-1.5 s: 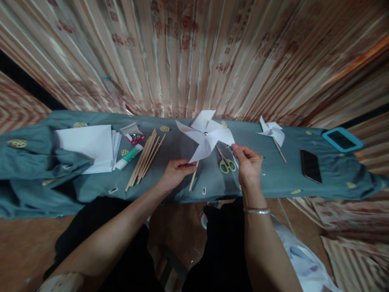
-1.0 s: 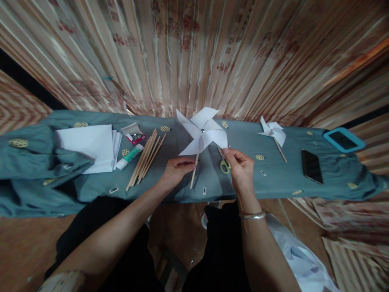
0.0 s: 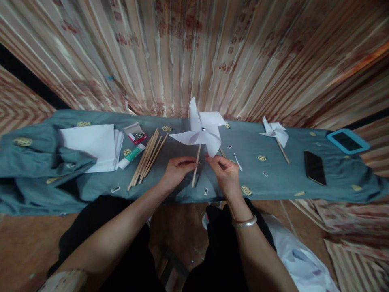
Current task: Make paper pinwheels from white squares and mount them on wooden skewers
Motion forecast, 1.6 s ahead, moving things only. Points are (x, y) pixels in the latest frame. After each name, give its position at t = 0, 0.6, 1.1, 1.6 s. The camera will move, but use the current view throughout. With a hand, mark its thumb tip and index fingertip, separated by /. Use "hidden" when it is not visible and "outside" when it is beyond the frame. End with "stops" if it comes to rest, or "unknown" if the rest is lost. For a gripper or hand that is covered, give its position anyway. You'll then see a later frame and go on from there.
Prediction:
right hand: (208, 159)/(209, 168) (201, 160)/(202, 169) (195, 166)/(195, 169) (191, 173)/(191, 174)

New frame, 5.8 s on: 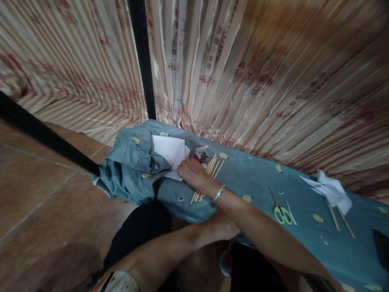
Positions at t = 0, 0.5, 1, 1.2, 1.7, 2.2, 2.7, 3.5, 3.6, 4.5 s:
white paper square: (172, 154) (173, 155) (218, 128) (267, 146) (258, 186) (251, 197) (249, 199) (245, 203) (245, 201) (246, 193)
left hand: (246, 218)/(247, 224) (244, 222)/(247, 219) (241, 215)/(243, 221) (244, 209)/(246, 212) (242, 201)/(250, 192) (237, 209)/(239, 208) (242, 212)/(242, 209) (221, 202)/(229, 188) (222, 201)/(229, 189) (238, 222)/(249, 209)
right hand: (182, 169)/(181, 172) (185, 163)/(185, 166) (251, 130)/(249, 135) (309, 156)/(303, 158) (251, 201)/(243, 199) (250, 224)/(245, 217) (263, 220)/(258, 215) (255, 228)/(251, 221) (255, 226)/(251, 221) (259, 200)/(257, 193)

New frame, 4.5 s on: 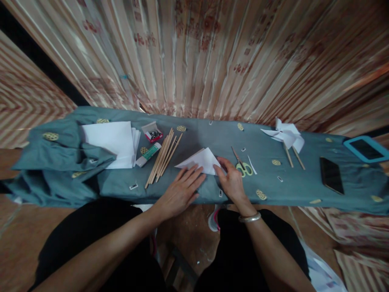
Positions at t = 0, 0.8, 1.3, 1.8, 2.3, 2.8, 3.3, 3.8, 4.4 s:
white paper square: (202, 162) (199, 163) (198, 162) (198, 162) (200, 163) (202, 162) (201, 160) (211, 151) (205, 162)
right hand: (215, 165)/(216, 159) (213, 163)/(212, 158) (212, 162)/(211, 157) (211, 161)/(210, 157) (217, 169)/(222, 158) (231, 175)/(226, 162) (224, 168)/(222, 165) (219, 179)/(213, 165) (220, 179)/(211, 165)

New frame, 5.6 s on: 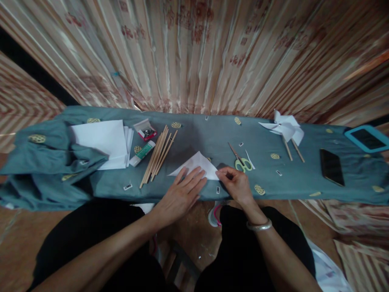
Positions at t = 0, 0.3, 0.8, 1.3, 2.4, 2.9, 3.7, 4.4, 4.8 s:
left hand: (198, 193)/(205, 180) (200, 198)/(205, 178) (201, 197)/(204, 176) (201, 197)/(203, 176) (200, 197)/(202, 177) (199, 199)/(202, 176) (172, 196)/(174, 176) stops
right hand: (217, 172)/(217, 175) (217, 172)/(219, 177) (217, 170)/(219, 177) (217, 169)/(218, 175) (204, 175)/(211, 162) (204, 174)/(212, 162) (222, 174)/(220, 165) (223, 172)/(219, 165) (216, 174)/(214, 170)

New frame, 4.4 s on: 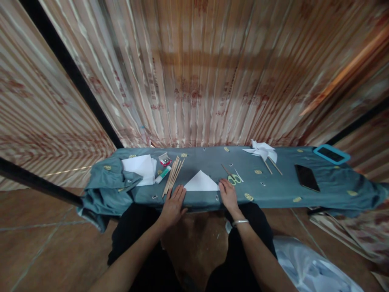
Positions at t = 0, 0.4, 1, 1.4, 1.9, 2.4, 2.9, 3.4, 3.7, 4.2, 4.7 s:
white paper square: (201, 182) (200, 183) (205, 174) (206, 173) (202, 174) (194, 165) (186, 156) (198, 161) (201, 165) (194, 165) (188, 155)
green-handled scissors: (232, 177) (232, 177) (232, 177) (232, 177) (232, 177) (230, 175) (216, 172) (215, 171) (214, 172) (214, 172) (203, 183)
left hand: (184, 206)/(187, 189) (184, 206)/(186, 190) (183, 181)/(183, 177) (192, 172)/(194, 170) (191, 166)/(192, 167) (183, 157)/(183, 161) (173, 153)/(173, 154) (187, 161)/(186, 160) (195, 166)/(192, 164) (191, 164)/(187, 161) (186, 161)/(182, 156)
right hand: (221, 185)/(218, 181) (216, 187)/(214, 184) (219, 186)/(217, 186) (222, 189)/(218, 187) (221, 172)/(218, 172) (230, 177)/(231, 177) (217, 176)/(217, 173) (213, 168)/(213, 170) (209, 171)/(212, 170) (209, 173)/(210, 172) (202, 184)/(197, 186)

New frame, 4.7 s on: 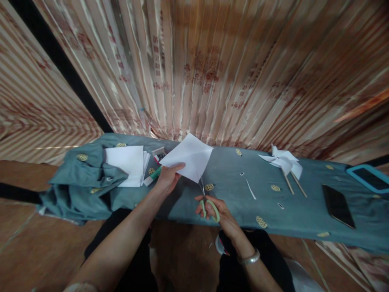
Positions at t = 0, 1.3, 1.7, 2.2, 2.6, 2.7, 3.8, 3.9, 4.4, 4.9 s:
white paper square: (190, 157) (193, 160) (193, 161) (193, 161) (194, 161) (194, 160) (193, 162) (194, 161) (197, 165) (200, 167)
left hand: (186, 164)/(181, 156) (190, 168)/(187, 162) (190, 167)/(185, 157) (191, 168)/(186, 158) (191, 168)/(187, 158) (191, 168)/(187, 158) (192, 169)/(187, 157) (193, 170)/(188, 157) (195, 172)/(190, 160) (197, 175)/(193, 167)

